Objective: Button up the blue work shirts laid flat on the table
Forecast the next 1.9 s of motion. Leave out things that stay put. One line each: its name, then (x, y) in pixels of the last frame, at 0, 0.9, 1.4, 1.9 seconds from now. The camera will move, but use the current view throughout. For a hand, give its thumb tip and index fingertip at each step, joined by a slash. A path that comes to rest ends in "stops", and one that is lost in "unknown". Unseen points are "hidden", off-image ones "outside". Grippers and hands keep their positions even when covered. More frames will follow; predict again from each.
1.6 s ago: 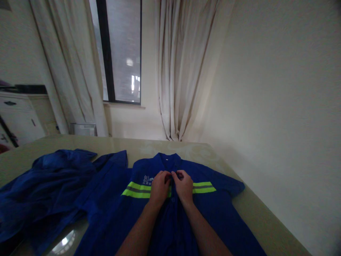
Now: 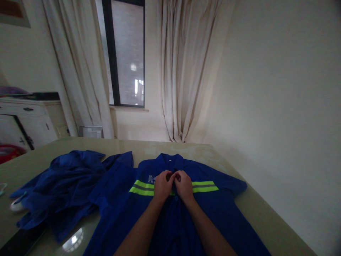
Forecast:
left hand: (172, 174)/(173, 174) (170, 176)/(173, 173) (171, 176)/(174, 175) (166, 192)/(169, 180)
right hand: (175, 177)/(173, 176) (175, 175)/(175, 176) (176, 175)/(174, 177) (186, 192)/(182, 183)

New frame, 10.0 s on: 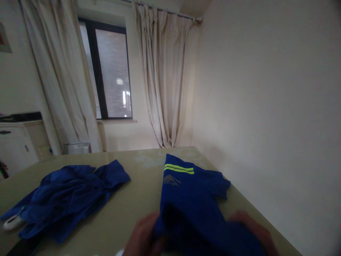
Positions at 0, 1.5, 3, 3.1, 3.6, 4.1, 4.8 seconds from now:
blue work shirt with wide reflective stripe: (194, 203) (172, 158) stops
blue work shirt with thin reflective stripes: (67, 196) (141, 199) (152, 211) (151, 217) (170, 219) (183, 220) outside
left hand: (169, 195)/(170, 197) (138, 226)/(147, 206) (105, 225)/(106, 228) (107, 237)/(109, 241) (158, 221)/(153, 209) (124, 182)/(128, 180) (141, 206)/(146, 197)
right hand: (221, 209)/(218, 198) (159, 194)/(151, 190) (229, 133)/(226, 135) (230, 133)/(226, 135) unknown

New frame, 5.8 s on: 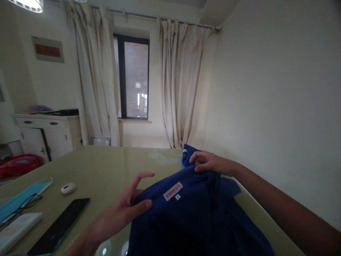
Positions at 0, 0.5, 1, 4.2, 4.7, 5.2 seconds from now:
blue work shirt with thin reflective stripes: (194, 220) (193, 221) (174, 213) (173, 195) (169, 203) (167, 198)
left hand: (151, 201)/(154, 178) (152, 209)/(154, 201) (124, 177)/(133, 169) (164, 231)/(168, 214) unknown
right hand: (194, 170)/(192, 164) (188, 167)/(195, 163) (194, 163)/(194, 160) (226, 213)/(220, 207) (232, 238)/(218, 217) (209, 226)/(205, 204)

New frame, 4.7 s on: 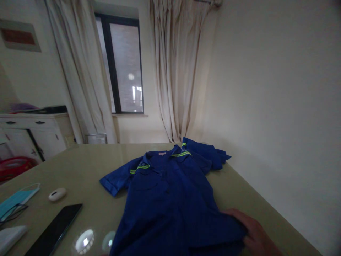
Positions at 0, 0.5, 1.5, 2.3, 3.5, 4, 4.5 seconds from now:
blue work shirt with thin reflective stripes: (169, 201) (167, 197) (163, 185) (160, 192) (158, 190) (159, 185) (158, 181)
right hand: (236, 234)/(220, 213) (213, 224)/(207, 201) (170, 179)/(171, 176) (196, 189)/(195, 194) (178, 216)/(179, 215) (166, 154)/(173, 150) (167, 145)/(170, 142)

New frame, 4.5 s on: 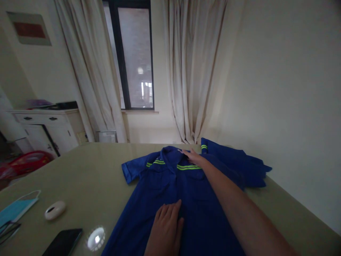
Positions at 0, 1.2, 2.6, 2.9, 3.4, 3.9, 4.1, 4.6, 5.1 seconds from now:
blue work shirt with thin reflective stripes: (177, 199) (186, 207) (188, 210) stops
left hand: (182, 220)/(183, 202) outside/(177, 204) (205, 249)/(206, 251) (199, 245)/(206, 246) (193, 238)/(199, 234) (194, 240)/(200, 236) (194, 241)/(200, 236) (194, 239)/(202, 234) (193, 241)/(203, 238)
right hand: (185, 149)/(189, 145) (206, 236)/(191, 220) (209, 227)/(210, 228) (207, 239)/(204, 236) (213, 245)/(207, 241) (208, 238)/(203, 237) (207, 241)/(203, 239) (209, 240)/(203, 237) (208, 239)/(205, 241)

